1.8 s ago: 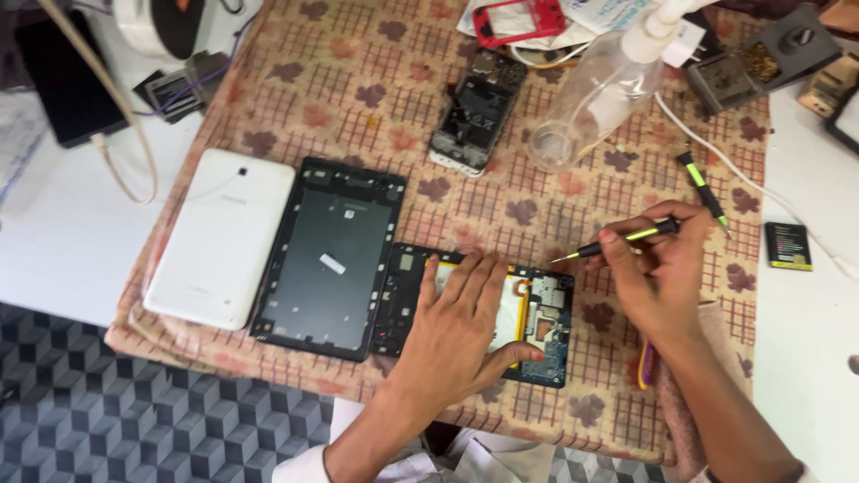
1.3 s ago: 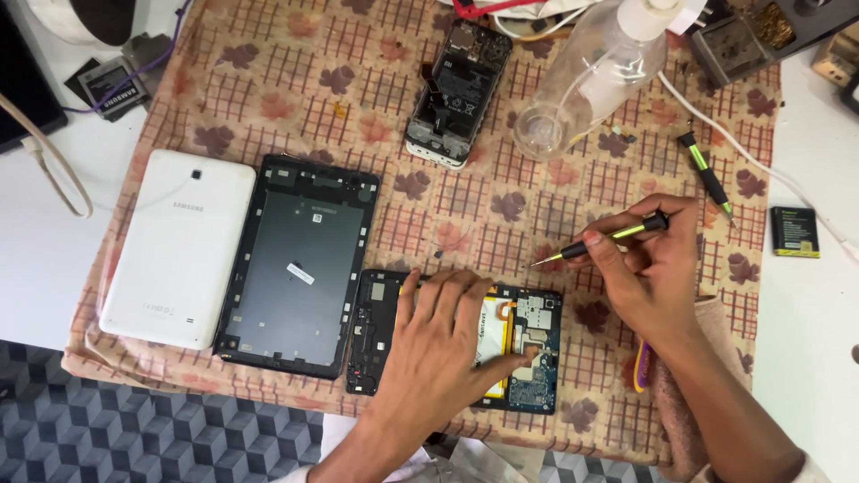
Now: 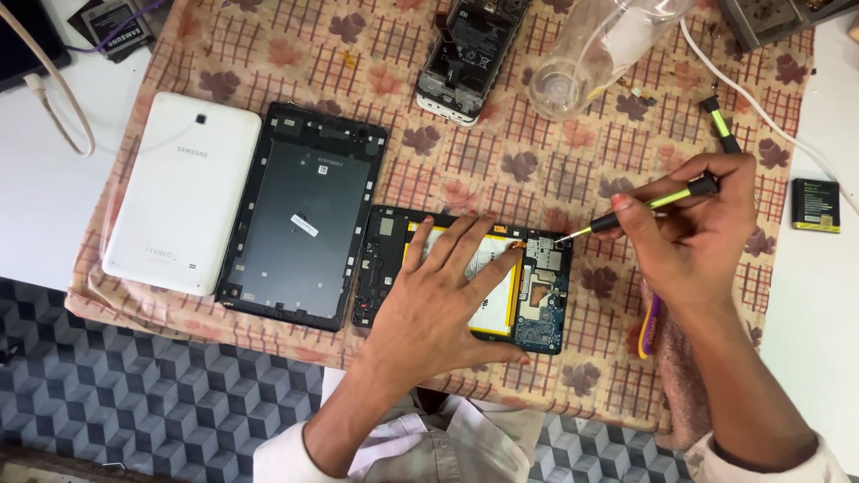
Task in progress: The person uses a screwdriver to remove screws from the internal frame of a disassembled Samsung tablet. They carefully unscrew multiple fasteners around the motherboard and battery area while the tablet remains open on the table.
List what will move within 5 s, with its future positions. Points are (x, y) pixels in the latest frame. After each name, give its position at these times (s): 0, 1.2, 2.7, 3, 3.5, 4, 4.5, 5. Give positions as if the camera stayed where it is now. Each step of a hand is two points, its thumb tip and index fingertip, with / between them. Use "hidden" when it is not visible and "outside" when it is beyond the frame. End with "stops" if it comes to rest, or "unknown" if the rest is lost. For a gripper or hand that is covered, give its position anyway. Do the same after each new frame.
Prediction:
black and green precision screwdriver: (642, 209) (605, 251) (615, 236) (613, 236) (621, 225) (606, 205) (594, 217) (588, 227)
left hand: (520, 361)/(514, 250) (537, 355)/(510, 248) (530, 357)/(513, 252) stops
right hand: (629, 195)/(683, 180) (577, 246)/(633, 227) (593, 226)/(650, 216) (595, 229)/(647, 217) (613, 207)/(670, 193) (590, 215)/(643, 157) (569, 226)/(626, 201) (565, 243)/(617, 210)

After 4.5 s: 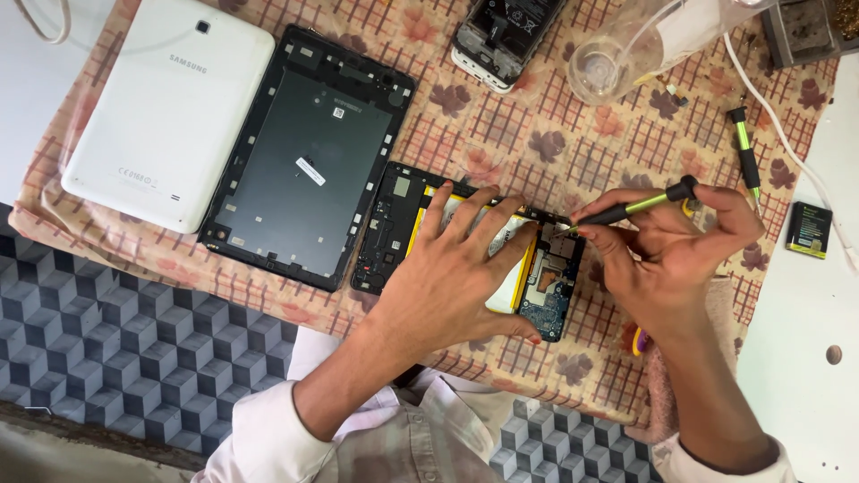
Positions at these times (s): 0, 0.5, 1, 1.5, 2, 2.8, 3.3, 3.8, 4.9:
black and green precision screwdriver: (631, 208) (622, 218) (607, 231) (608, 228) (600, 218) (612, 208) (605, 201) (599, 212) (583, 236)
right hand: (597, 214)/(675, 196) (588, 231)/(664, 204) (577, 247)/(654, 225) (563, 246)/(630, 214) (569, 242)/(626, 194) (579, 226)/(672, 192) (576, 232)/(645, 180) (563, 231)/(653, 189) (570, 253)/(630, 235)

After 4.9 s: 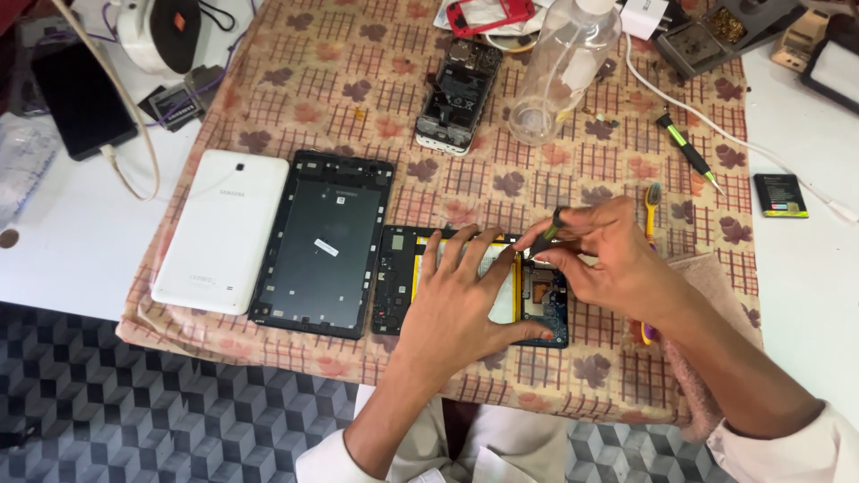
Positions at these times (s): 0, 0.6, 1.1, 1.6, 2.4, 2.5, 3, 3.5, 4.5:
black and green precision screwdriver: (545, 236) (552, 226) (547, 231) (552, 229) (562, 213) (609, 180) (636, 153) (572, 167) (365, 212)
left hand: (548, 340)/(508, 249) (546, 336)/(504, 247) (542, 333)/(503, 244) (542, 328)/(503, 243) (545, 329)/(505, 240) (545, 326)/(509, 238) (544, 330)/(515, 251) (551, 317)/(524, 250) (545, 300)/(518, 234)
right hand: (545, 256)/(576, 222) (532, 252)/(542, 242) (548, 248)/(580, 207) (537, 252)/(551, 239) (541, 233)/(591, 196) (588, 182)/(662, 140) (619, 159)/(679, 132) (559, 169)/(593, 148) (375, 217)/(383, 204)

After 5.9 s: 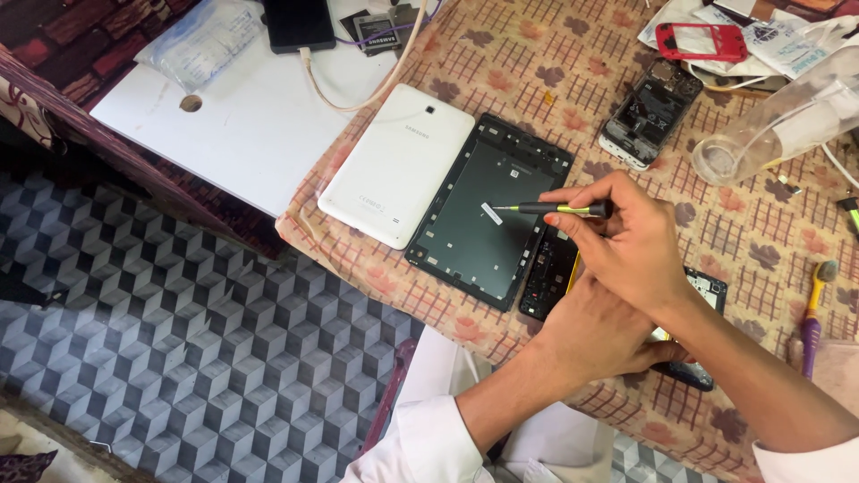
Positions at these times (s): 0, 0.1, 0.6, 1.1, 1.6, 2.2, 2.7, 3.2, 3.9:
black and green precision screwdriver: (552, 208) (552, 208) (554, 205) (705, 212) (783, 281) (754, 291) (745, 291) stops
left hand: (687, 361)/(659, 287) (684, 361)/(656, 286) (686, 358)/(659, 288) (691, 361)/(671, 293) (663, 359)/(657, 297) (663, 361)/(644, 283) (665, 362)/(645, 281) (694, 373)/(669, 266) (702, 351)/(654, 264)
right hand: (559, 217)/(573, 204) (559, 216)/(573, 204) (562, 215)/(579, 200) (721, 216)/(747, 208) (801, 282)/(821, 291) (767, 289)/(780, 284) (762, 291)/(777, 285) (757, 293)/(770, 288) (753, 296)/(778, 291)

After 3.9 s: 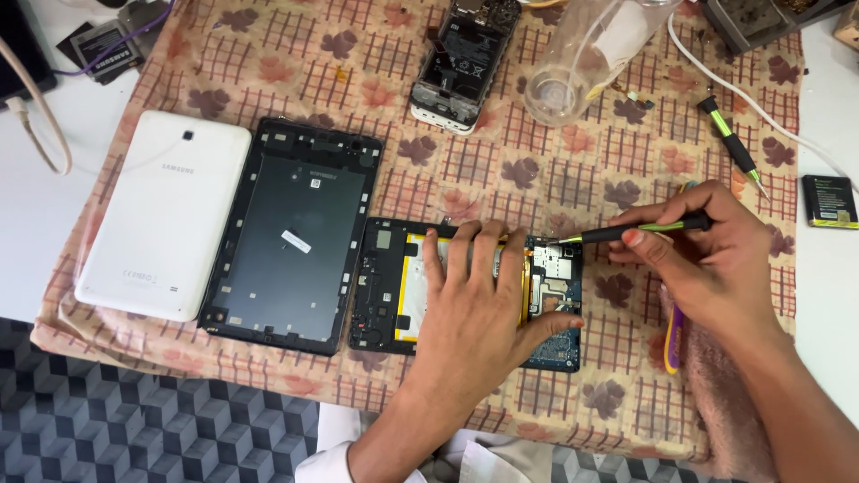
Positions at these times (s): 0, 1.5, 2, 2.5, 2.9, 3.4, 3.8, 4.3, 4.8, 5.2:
black and green precision screwdriver: (631, 231) (577, 208) (586, 199) (567, 217) (593, 196) (591, 213) (584, 208) (591, 204) (582, 202) (582, 209)
left hand: (578, 322)/(513, 233) (554, 351)/(520, 245) (555, 355)/(522, 248) (555, 351)/(518, 248) stops
right hand: (636, 230)/(660, 219) (556, 229)/(596, 190) (564, 228)/(613, 165) (561, 236)/(577, 183) (569, 227)/(628, 164) (559, 239)/(587, 195) (554, 236)/(584, 194) (555, 232)/(568, 204) (575, 224)/(621, 167) (554, 241)/(564, 223)

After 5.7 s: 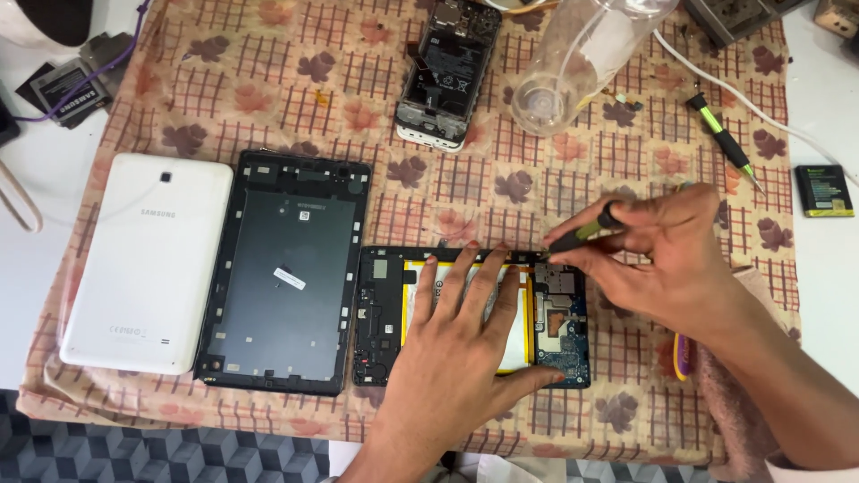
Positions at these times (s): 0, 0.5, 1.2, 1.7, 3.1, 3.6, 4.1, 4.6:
black and green precision screwdriver: (581, 233) (578, 217) (575, 235) (573, 233) (643, 154) (625, 168) (627, 173) (621, 272)
left hand: (560, 381)/(505, 279) (558, 376)/(504, 277) (557, 379)/(504, 277) (555, 378)/(506, 277) (401, 346)/(396, 330) (251, 291)/(249, 282) (393, 311)/(396, 312) (459, 276)/(444, 271)
right hand: (569, 254)/(619, 197) (566, 240)/(606, 176) (559, 264)/(571, 236) (548, 246)/(603, 191) (617, 174)/(688, 110) (608, 182)/(650, 136) (598, 193)/(620, 165) (605, 258)/(618, 247)

